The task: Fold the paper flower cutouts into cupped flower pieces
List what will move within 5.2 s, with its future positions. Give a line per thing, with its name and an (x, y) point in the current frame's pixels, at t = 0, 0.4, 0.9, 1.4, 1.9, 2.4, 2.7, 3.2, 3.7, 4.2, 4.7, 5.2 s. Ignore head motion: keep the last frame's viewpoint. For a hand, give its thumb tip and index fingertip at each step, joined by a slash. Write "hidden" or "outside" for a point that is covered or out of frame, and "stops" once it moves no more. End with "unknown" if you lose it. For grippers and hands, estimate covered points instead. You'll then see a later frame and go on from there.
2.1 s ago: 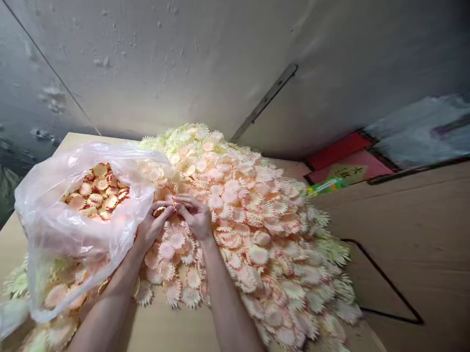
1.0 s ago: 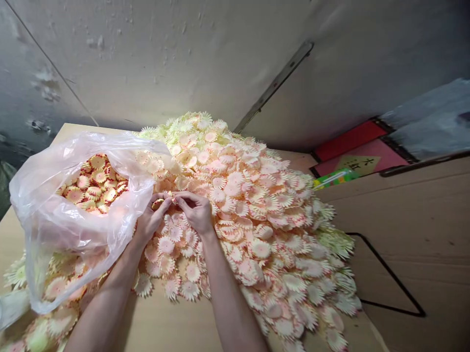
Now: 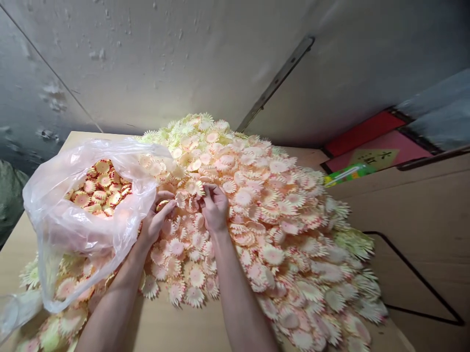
right hand: (204, 187)/(202, 191) (180, 198)/(180, 201) (186, 192)/(186, 198) (192, 192)/(192, 195) (177, 201)/(175, 197) (179, 199)/(176, 200) (178, 200)/(175, 199) (180, 198)/(177, 200) (181, 196)/(179, 199) (180, 199)/(178, 201) (181, 199)/(180, 201) (187, 195)/(181, 203)

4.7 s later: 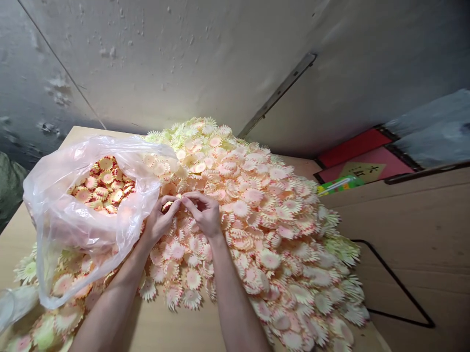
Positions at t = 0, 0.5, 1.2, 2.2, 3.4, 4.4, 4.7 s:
right hand: (184, 200)/(183, 201) (191, 196)/(184, 203) (181, 201)/(183, 195) (179, 202)/(177, 198) (190, 176)/(192, 184) (184, 191)/(187, 183) (173, 193)/(185, 193)

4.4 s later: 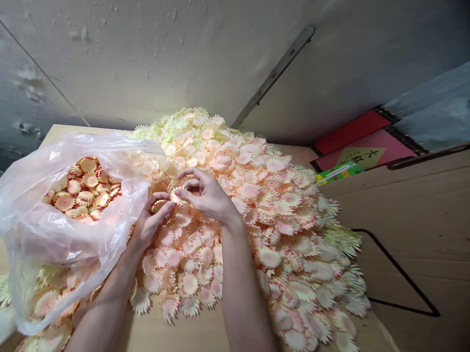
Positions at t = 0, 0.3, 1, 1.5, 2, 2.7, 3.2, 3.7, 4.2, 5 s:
small stack of red-tipped paper flower cutouts: (177, 197) (167, 198) (167, 200) (170, 199) (170, 201) (163, 195) (164, 198) (166, 201) (174, 200) (176, 200)
right hand: (173, 191)/(176, 182) (161, 194)/(174, 192) (196, 178)/(215, 184) (171, 200)/(170, 188) (164, 201)/(176, 193) (186, 184)/(191, 175) (180, 193)/(184, 180) (176, 189)/(171, 177) (183, 179)/(189, 168) (176, 192)/(187, 198)

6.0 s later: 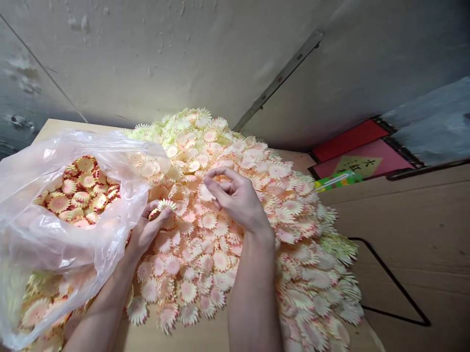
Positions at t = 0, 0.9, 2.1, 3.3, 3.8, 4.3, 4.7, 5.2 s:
left hand: (170, 210)/(162, 211) (169, 208)/(167, 200) (166, 208)/(162, 210) (172, 211)/(166, 206) (170, 208)/(167, 206) (173, 210)/(170, 208) (173, 212)/(168, 210) (173, 219)/(167, 187)
right hand: (196, 186)/(201, 183) (184, 190)/(192, 178) (175, 198)/(182, 194) (171, 208)/(182, 198) (173, 203)/(177, 194) (168, 197)/(187, 193) (165, 197)/(185, 196) (180, 189)/(187, 192)

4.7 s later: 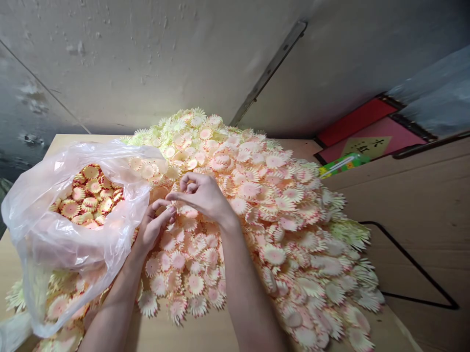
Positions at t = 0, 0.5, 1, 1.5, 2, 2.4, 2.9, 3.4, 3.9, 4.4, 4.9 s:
small stack of red-tipped paper flower cutouts: (168, 202) (167, 209) (170, 205) (174, 190) (173, 198) (169, 201) (166, 205) (167, 207) (172, 206) (174, 200) (169, 203)
left hand: (175, 210)/(171, 208) (175, 216)/(168, 187) (179, 216)/(168, 186) (172, 206)/(168, 190) (168, 204)/(166, 194) (172, 207)/(165, 204) (173, 210)/(168, 202) (170, 211)/(168, 211) (171, 207)/(170, 200) (174, 209)/(168, 204) (173, 209)/(169, 207)
right hand: (165, 196)/(185, 194) (178, 188)/(186, 190) (174, 201)/(172, 202) (176, 192)/(171, 190) (170, 196)/(174, 193) (165, 200)/(171, 200) (162, 206)/(174, 206) (181, 195)/(182, 190) (182, 193)/(184, 190) (168, 203)/(176, 204) (164, 203)/(178, 206)

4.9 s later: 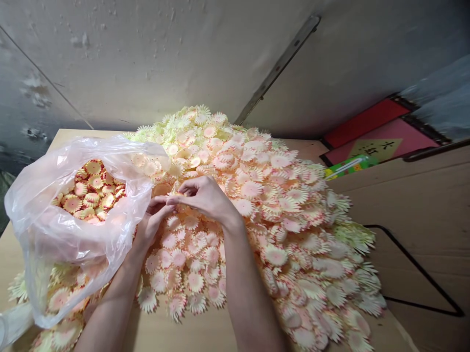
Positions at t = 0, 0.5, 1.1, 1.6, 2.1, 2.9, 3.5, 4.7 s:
small stack of red-tipped paper flower cutouts: (171, 200) (171, 205) (175, 197) (172, 201) (166, 202) (172, 199) (181, 204) (187, 208)
left hand: (174, 206)/(171, 205) (173, 210)/(168, 202) (176, 204)/(168, 200) (176, 207)/(173, 202) (171, 207)/(166, 204) (173, 205)/(171, 196) (176, 209)/(174, 204) (183, 213)/(181, 207)
right hand: (166, 201)/(180, 204) (191, 179)/(192, 175) (171, 198)/(175, 198) (166, 199)/(179, 203) (179, 186)/(182, 186) (178, 180)/(186, 188) (177, 193)/(185, 200) (187, 205)/(184, 202)

